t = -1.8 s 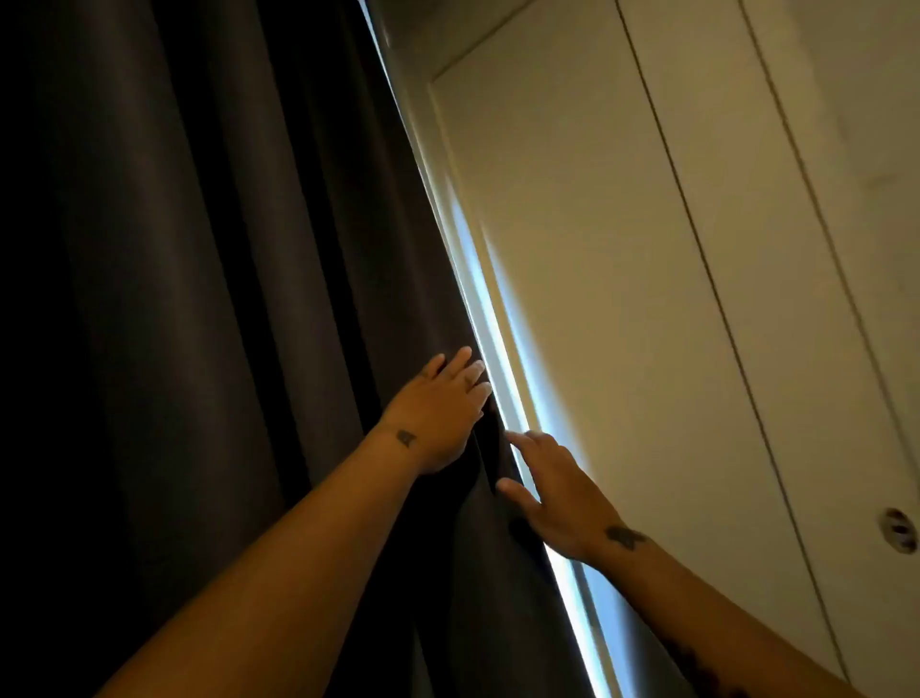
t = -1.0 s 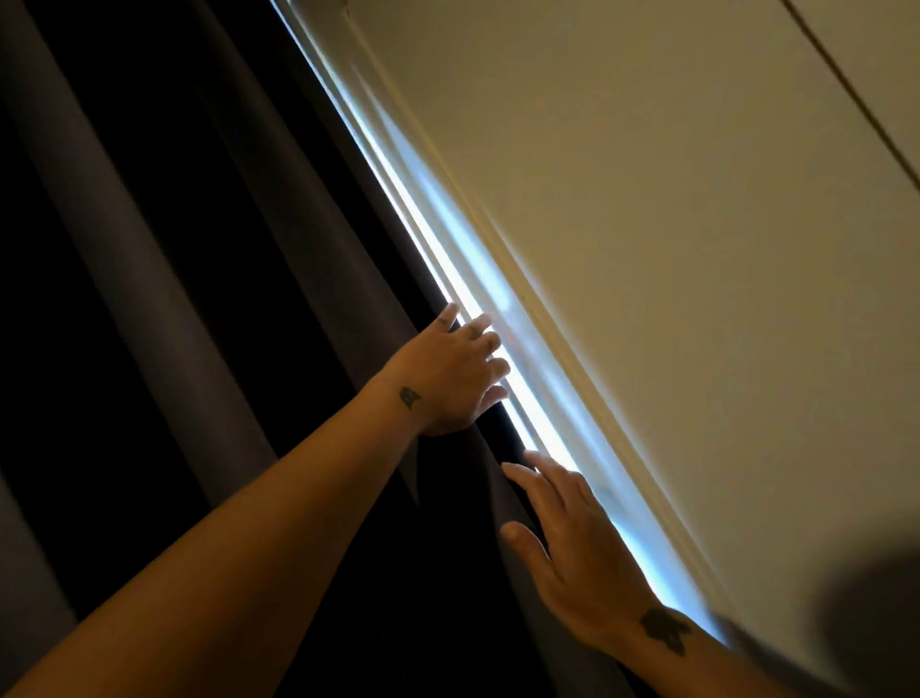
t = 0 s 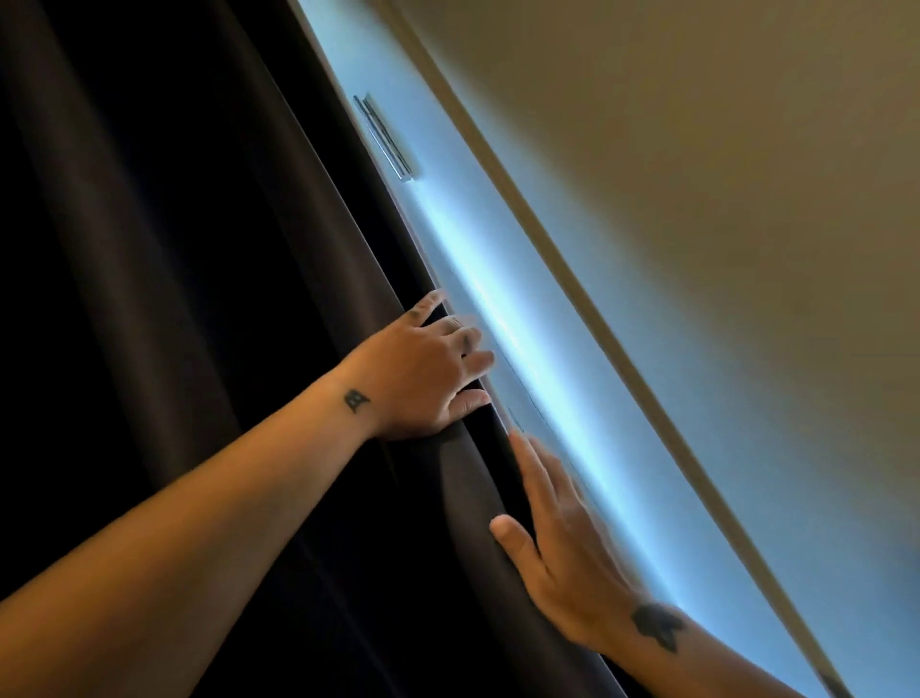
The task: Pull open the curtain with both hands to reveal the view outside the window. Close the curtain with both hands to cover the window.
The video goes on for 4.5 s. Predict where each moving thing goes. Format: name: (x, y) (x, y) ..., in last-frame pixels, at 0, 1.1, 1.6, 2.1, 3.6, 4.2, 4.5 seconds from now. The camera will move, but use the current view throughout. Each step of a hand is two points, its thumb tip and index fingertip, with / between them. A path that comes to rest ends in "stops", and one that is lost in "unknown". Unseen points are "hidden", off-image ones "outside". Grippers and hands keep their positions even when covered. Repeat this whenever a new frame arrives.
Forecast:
dark gray-purple pleated curtain: (237, 360) (101, 622) outside outside hidden hidden hidden
left hand: (496, 391)/(486, 356) (368, 572)/(380, 475) (126, 694)/(198, 532) outside unknown
right hand: (476, 518)/(507, 417) outside/(403, 608) unknown

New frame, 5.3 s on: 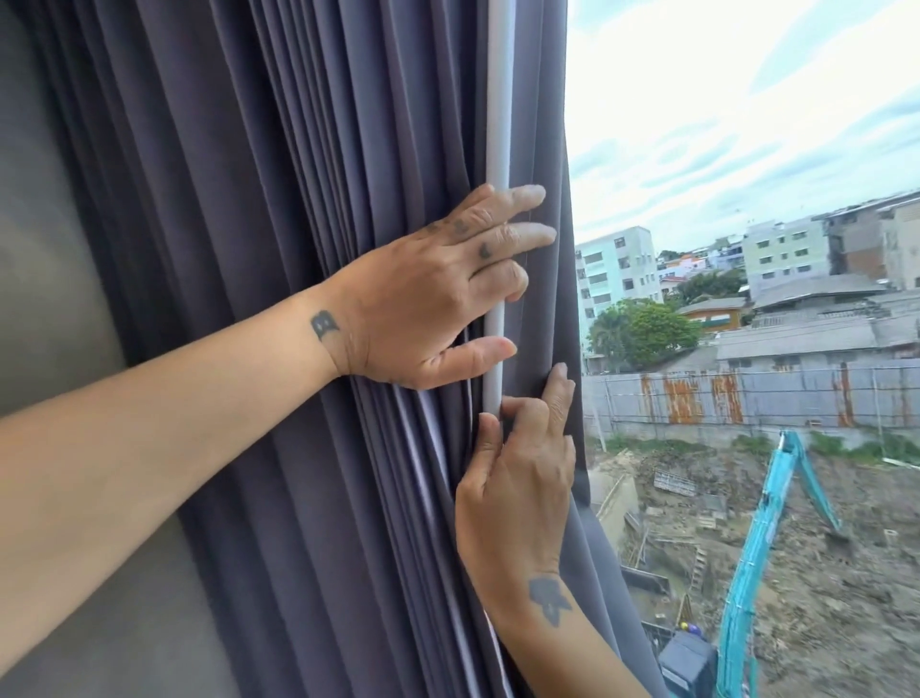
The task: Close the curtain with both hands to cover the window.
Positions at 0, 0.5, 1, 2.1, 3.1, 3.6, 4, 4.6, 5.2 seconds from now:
dark gray-purple pleated curtain: (367, 345) (312, 341) (310, 344) (302, 340) (196, 325) (186, 341) (187, 340) (168, 356) (143, 348)
left hand: (526, 324)/(500, 284) (444, 338)/(447, 301) (470, 318)/(494, 262) (410, 320)/(425, 282) (262, 365)/(283, 325) (237, 350)/(265, 314) (246, 348)/(269, 315) (207, 367)/(224, 334) (198, 374)/(202, 340)
right hand: (494, 410)/(490, 410) (426, 418)/(478, 366) (380, 417)/(481, 368) (368, 387)/(415, 350) (275, 438)/(291, 399) (254, 430)/(274, 407) (251, 423)/(266, 397) (220, 439)/(240, 417) (188, 412)/(219, 420)

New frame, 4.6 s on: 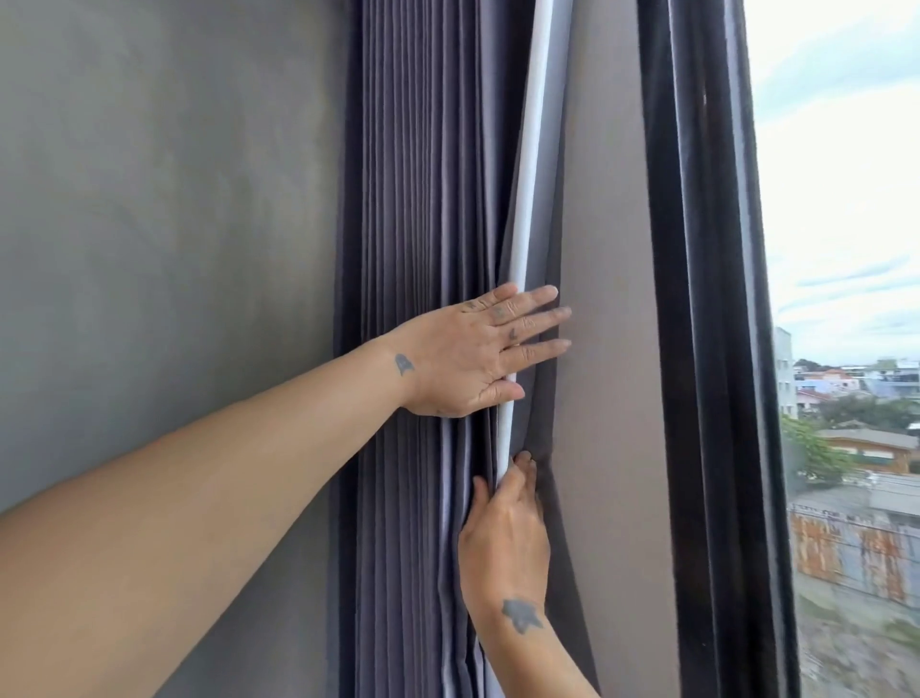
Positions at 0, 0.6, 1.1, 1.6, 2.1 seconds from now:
dark gray-purple pleated curtain: (446, 345) (396, 326) (392, 318) (376, 326) (374, 350)
left hand: (531, 380)/(578, 325) (469, 387)/(497, 332) (464, 384)/(490, 328) (446, 385)/(461, 327) (473, 396)/(484, 324)
right hand: (467, 507)/(507, 477) (433, 446)/(449, 466) (414, 509)/(451, 475) (393, 507)/(424, 474) (398, 540)/(445, 483)

